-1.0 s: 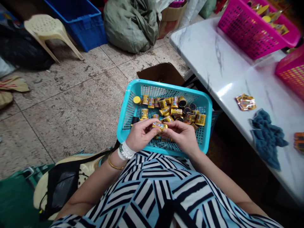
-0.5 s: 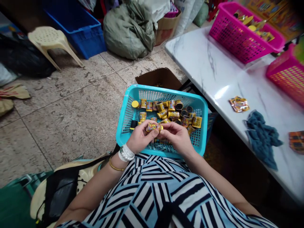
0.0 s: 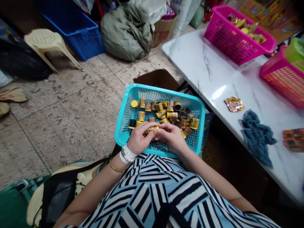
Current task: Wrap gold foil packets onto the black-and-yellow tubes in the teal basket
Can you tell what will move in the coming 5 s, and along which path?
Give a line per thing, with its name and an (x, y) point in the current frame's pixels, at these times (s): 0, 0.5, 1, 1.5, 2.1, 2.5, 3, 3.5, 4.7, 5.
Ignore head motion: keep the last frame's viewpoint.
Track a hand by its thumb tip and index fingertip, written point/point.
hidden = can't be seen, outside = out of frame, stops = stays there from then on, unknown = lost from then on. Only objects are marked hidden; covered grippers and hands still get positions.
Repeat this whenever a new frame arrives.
black-and-yellow tube in gold foil sleeve: (154, 129) (165, 121) (181, 113) (173, 114) (170, 125) (173, 118) (172, 121) (167, 121) (171, 118) (241, 104)
left hand: (157, 130)/(158, 123) (170, 122)/(166, 114) (179, 117)/(180, 111) (175, 117)/(172, 113) (174, 117)/(166, 130) (173, 116)/(171, 119) (175, 123)/(168, 126) (172, 121)/(170, 120) (172, 123)/(173, 112) (191, 117)/(189, 120)
right hand: (157, 130)/(156, 127) (171, 129)/(173, 119) (185, 119)/(186, 112) (184, 118)/(178, 112) (174, 131)/(172, 123) (176, 123)/(176, 114) (176, 123)/(172, 116) (172, 125)/(172, 118) (177, 118)/(175, 117) (251, 111)/(247, 108)

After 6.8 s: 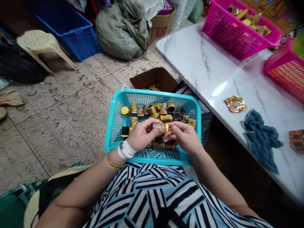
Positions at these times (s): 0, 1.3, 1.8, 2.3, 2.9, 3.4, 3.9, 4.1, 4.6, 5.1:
black-and-yellow tube in gold foil sleeve: (161, 128) (159, 132) (158, 126) (160, 134) (163, 142) hidden hidden hidden hidden hidden
left hand: (164, 130)/(164, 126) (161, 127)/(161, 132) (162, 134)/(161, 122) (162, 134)/(163, 129) (165, 135)/(164, 136) (127, 129)/(131, 127) (138, 123)/(136, 124) (115, 114)/(113, 114) (124, 125)/(124, 127) (130, 128)/(130, 118)
right hand: (170, 127)/(166, 129) (163, 135)/(162, 131) (166, 133)/(166, 122) (165, 136)/(164, 133) (162, 148)/(159, 134) (197, 143)/(194, 135) (265, 141)/(260, 143) (256, 140)/(265, 140) (193, 145)/(189, 145) (241, 100)/(237, 100)

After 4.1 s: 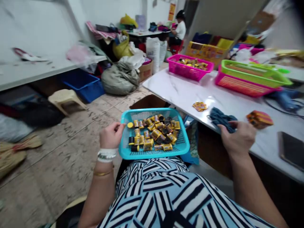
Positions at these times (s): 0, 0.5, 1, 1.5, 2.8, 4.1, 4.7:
gold foil packet: hidden hidden (199, 103) (161, 114) (147, 127) (132, 126) (132, 127)
left hand: (126, 124)/(125, 126) (131, 136)/(132, 139) (136, 136)/(135, 130) (151, 127)/(149, 126) (145, 130)/(146, 130) (129, 125)/(128, 127) (129, 126)/(130, 126)
right hand: (218, 123)/(224, 122) (176, 132)/(174, 133) (202, 102)/(201, 103) (167, 116)/(163, 115) (148, 129)/(151, 134) (137, 149)/(132, 148) (145, 136)/(143, 130)

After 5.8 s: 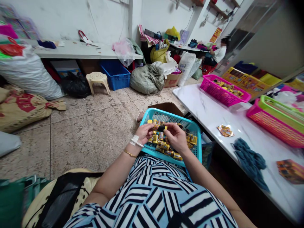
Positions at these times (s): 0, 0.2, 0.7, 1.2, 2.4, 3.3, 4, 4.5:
black-and-yellow tube: (162, 129) (162, 129) (162, 131) (169, 130) (167, 135) stops
gold foil packet: (157, 126) (156, 126) (155, 128) (161, 128) (164, 134) (166, 136) stops
left hand: (156, 123)/(154, 126) (156, 123)/(155, 126) (157, 123)/(155, 127) (161, 126)/(158, 127) (165, 131)/(164, 133) (169, 138)/(170, 135) (167, 136)/(166, 136) (167, 136)/(165, 138)
right hand: (165, 130)/(164, 126) (164, 133)/(164, 127) (164, 133)/(166, 129) (169, 133)/(171, 129) (169, 138)/(168, 132) (167, 139)/(168, 137) stops

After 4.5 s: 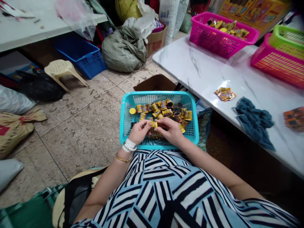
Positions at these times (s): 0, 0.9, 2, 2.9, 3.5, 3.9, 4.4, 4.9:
black-and-yellow tube: (153, 125) (151, 131) (151, 131) (161, 117) hidden hidden hidden hidden
gold foil packet: (152, 125) (150, 131) (150, 130) (161, 117) hidden hidden hidden hidden
gold foil packet: hidden hidden hidden hidden (226, 90) (231, 87) (150, 123) (156, 126)
left hand: (154, 124)/(154, 125) (150, 120)/(152, 129) (152, 121)/(152, 129) (140, 116)/(141, 121) (158, 127)/(152, 136) (155, 123)/(152, 131) (153, 124)/(152, 129) (151, 125)/(150, 122)
right hand: (155, 129)/(155, 124) (155, 132)/(154, 129) (156, 132)/(152, 128) (166, 127)/(161, 123) (236, 89)/(235, 88) (230, 87)/(229, 88) (153, 127)/(153, 121) (150, 130)/(151, 134)

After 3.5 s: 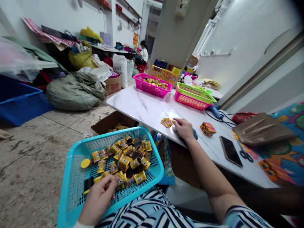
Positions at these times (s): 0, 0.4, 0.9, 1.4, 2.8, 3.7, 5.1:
gold foil packet: (168, 122) (169, 121) (109, 175) (117, 176) (120, 177) (115, 174) (114, 174)
left hand: (120, 176)/(115, 191) (115, 173)/(114, 184) (112, 175)/(113, 182) (109, 180)/(109, 175) (118, 178)/(117, 179) (105, 175)/(112, 178) (106, 176)/(109, 178)
right hand: (172, 121)/(172, 119) (168, 121)/(168, 121) (113, 179)/(112, 172) (111, 185)/(114, 189) (121, 167)/(126, 176) (120, 170)/(125, 177) (119, 171)/(124, 178)

